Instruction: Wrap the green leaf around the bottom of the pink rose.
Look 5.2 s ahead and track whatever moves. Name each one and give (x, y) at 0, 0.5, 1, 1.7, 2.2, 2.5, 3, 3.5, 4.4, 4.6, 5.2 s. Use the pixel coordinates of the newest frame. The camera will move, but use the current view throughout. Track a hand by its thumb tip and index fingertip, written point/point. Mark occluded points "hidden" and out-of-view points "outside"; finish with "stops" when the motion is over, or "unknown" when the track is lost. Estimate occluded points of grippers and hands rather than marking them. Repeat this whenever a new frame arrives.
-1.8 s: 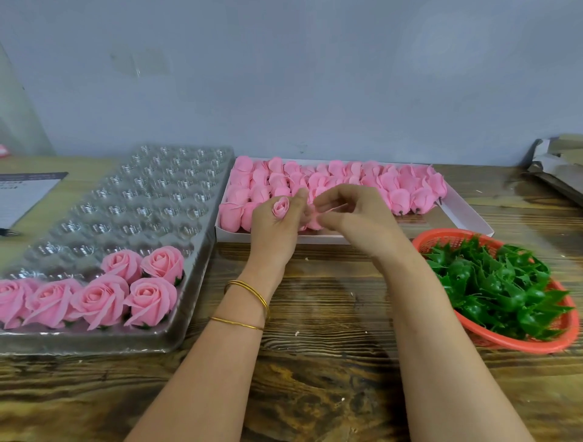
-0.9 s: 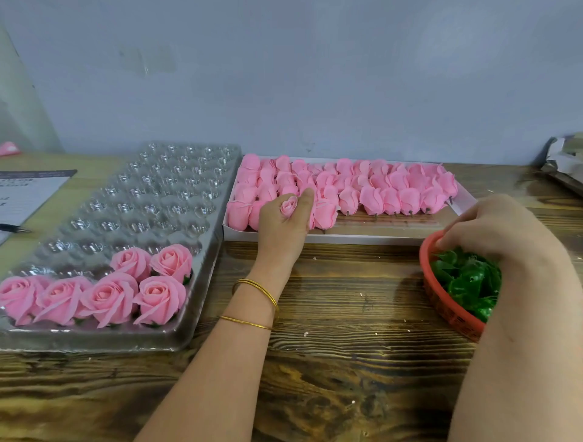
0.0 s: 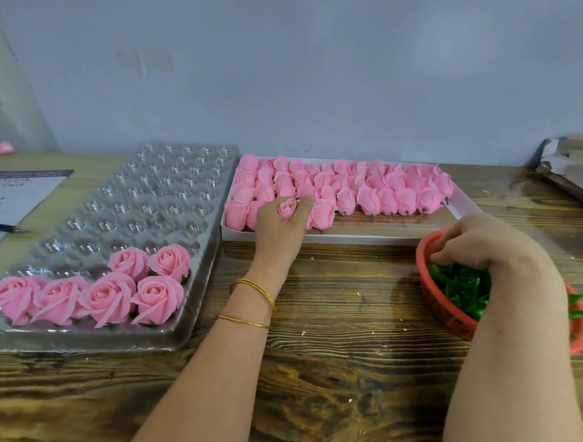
green plastic leaf calyx: hidden hidden hidden (440, 191) (335, 183) (320, 193) (316, 213) (318, 224) (304, 228) stops
left hand: (307, 193)/(305, 222) (308, 196)/(305, 223) (307, 195)/(302, 222) (308, 195)/(303, 222) (315, 193)/(314, 223) (312, 194)/(321, 220) (302, 191)/(306, 216) (281, 179)/(299, 211) (295, 180)/(306, 213) (295, 181)/(307, 213) (300, 181)/(309, 216)
right hand: (443, 252)/(438, 245) (450, 246)/(436, 239) (458, 241)/(435, 235) (423, 204)/(424, 185) (327, 193)/(330, 169) (314, 196)/(316, 181) (313, 216)/(313, 204) (324, 236)/(314, 217) (307, 240)/(303, 224) (301, 244)/(305, 222) (313, 232)/(304, 218)

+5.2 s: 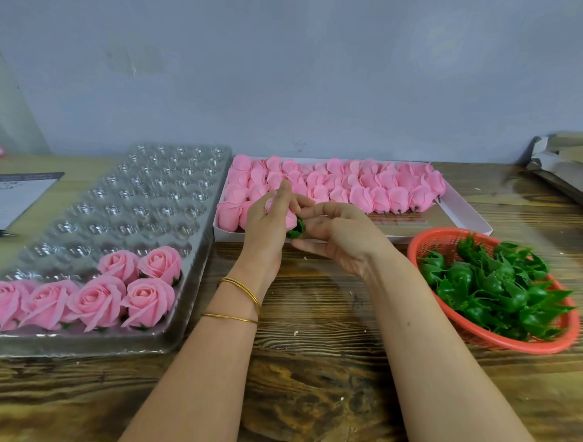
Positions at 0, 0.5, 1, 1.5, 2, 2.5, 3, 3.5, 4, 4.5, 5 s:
pink rose: (287, 217) (287, 215) (286, 214) (290, 218) (290, 220) (291, 221) (290, 221) (291, 225) (296, 200) (291, 205) (287, 210)
green plastic leaf calyx: (296, 228) (294, 225) (293, 222) (294, 225) (294, 227) (292, 230) (292, 232) (291, 239) hidden hidden hidden
left hand: (291, 181)/(301, 216) (289, 181)/(312, 201) (287, 180)/(298, 212) (292, 178)/(313, 182) (291, 184)/(306, 214) (297, 186)/(317, 204) (303, 189)/(318, 191) (308, 193)/(326, 198) (323, 197)/(311, 195) (328, 209)/(329, 200) (320, 209)/(321, 209)
right hand: (305, 232)/(296, 218) (298, 234)/(299, 217) (297, 222)/(290, 217) (298, 230)/(289, 215) (296, 231)/(292, 220) (297, 231)/(285, 219) (293, 238)/(288, 215) (291, 242)/(288, 223) (298, 223)/(297, 212) (294, 232)/(313, 204) (293, 240)/(310, 188)

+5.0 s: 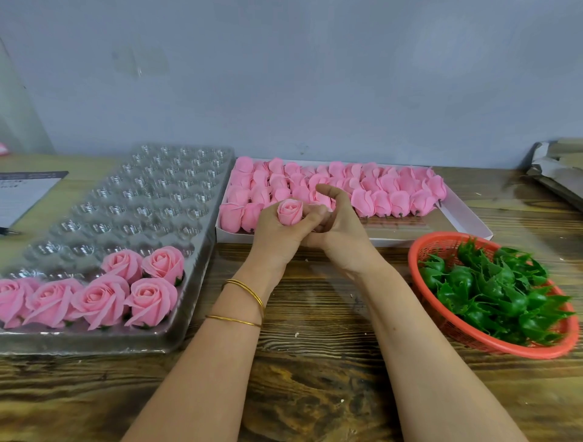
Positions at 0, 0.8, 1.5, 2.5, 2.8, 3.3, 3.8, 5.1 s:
pink rose: (290, 212) (289, 212) (298, 211) (297, 217) (304, 218) (304, 220) (297, 211) (302, 221)
left hand: (322, 211)/(323, 212) (308, 205)/(304, 225) (301, 209)/(309, 224) (305, 215)/(310, 230) (335, 224)/(333, 222) (332, 233)/(332, 228) (327, 220)/(327, 219) (322, 222)/(331, 221)
right hand: (295, 242)/(313, 191) (309, 190)/(300, 184) (284, 201)/(286, 224) (277, 221)/(281, 230) (306, 194)/(297, 199) (297, 203)/(290, 202) (287, 210)/(280, 201) (299, 212)/(297, 212)

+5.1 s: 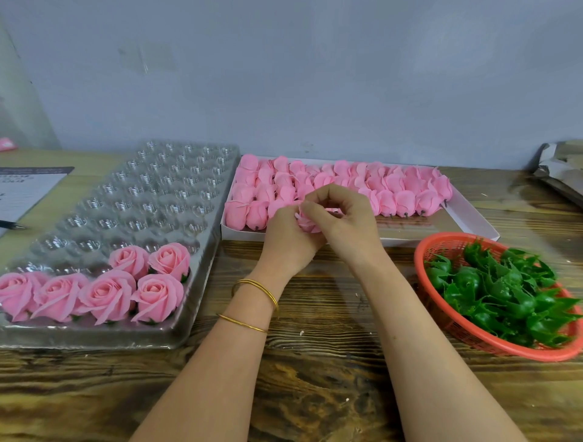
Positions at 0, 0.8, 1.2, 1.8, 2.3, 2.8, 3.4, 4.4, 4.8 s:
pink rose: (308, 220) (313, 213) (308, 211) (294, 209) (292, 207) (294, 208) (310, 216) (313, 211) (300, 207)
left hand: (328, 221)/(337, 219) (316, 213)/(326, 223) (311, 211)/(324, 218) (318, 211)/(327, 210) (316, 219)/(321, 207) (316, 220)/(324, 208) (332, 225)/(335, 212) (320, 212)/(328, 219) (319, 211)/(325, 218)
right hand: (305, 210)/(303, 210) (296, 209)/(295, 206) (281, 213)/(288, 204) (285, 200)/(280, 195) (296, 206)/(280, 192) (305, 211)/(291, 192) (311, 200)/(297, 200) (292, 216)/(295, 206) (281, 210)/(285, 193)

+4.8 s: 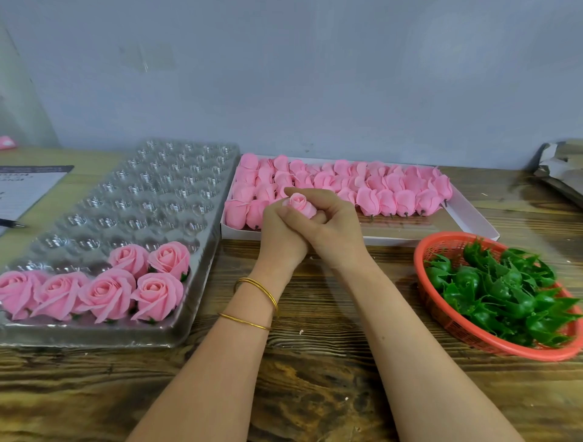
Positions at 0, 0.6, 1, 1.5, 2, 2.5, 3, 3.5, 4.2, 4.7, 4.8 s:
pink rose: (300, 206) (287, 205) (290, 205) (301, 210) (303, 208) (300, 208) (298, 207) (292, 207) (292, 206) (282, 201) (283, 201)
left hand: (319, 210)/(325, 217) (308, 206)/(311, 204) (308, 213)/(312, 210) (319, 213)/(320, 218) (312, 206)/(318, 214) (317, 209)/(316, 218) (313, 212)/(311, 220) (316, 214)/(316, 212) (315, 213)/(316, 213) (311, 204)/(302, 201) (314, 204)/(302, 202)
right hand: (281, 210)/(285, 192) (286, 198)/(276, 194) (302, 203)/(288, 193) (317, 190)/(306, 188) (286, 202)/(287, 200) (278, 208)/(280, 192) (280, 217)/(279, 192) (294, 202)/(279, 190) (305, 208)/(290, 194) (305, 227)/(285, 209) (299, 233)/(278, 211)

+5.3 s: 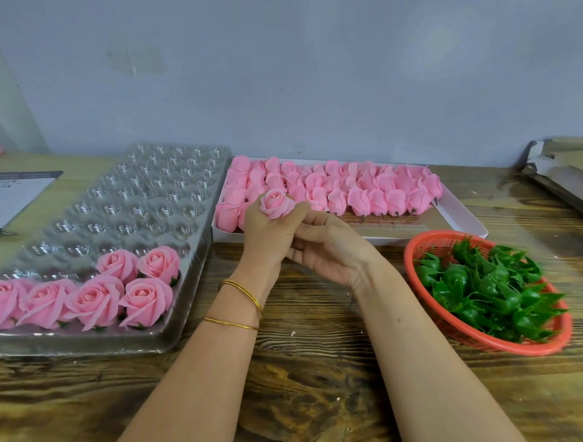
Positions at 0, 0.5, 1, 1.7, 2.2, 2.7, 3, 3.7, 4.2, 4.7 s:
pink rose: (277, 203) (283, 208) (284, 205) (291, 199) (289, 206) (287, 212) (289, 214) (289, 215) (281, 210) (222, 180)
left hand: (305, 208)/(294, 208) (317, 214)/(303, 204) (319, 211)/(309, 196) (321, 203)/(291, 174) (299, 194)/(301, 182) (295, 203)/(298, 200) (293, 202)/(296, 200) (297, 207)/(295, 210) (284, 200)/(284, 203) (236, 171)/(239, 180)
right hand: (284, 231)/(271, 215) (288, 236)/(272, 217) (288, 233)/(272, 213) (297, 219)/(286, 210) (299, 225)/(288, 205) (302, 230)/(285, 212) (302, 227)/(288, 206) (299, 228)/(298, 207) (291, 228)/(295, 196) (289, 227)/(297, 194)

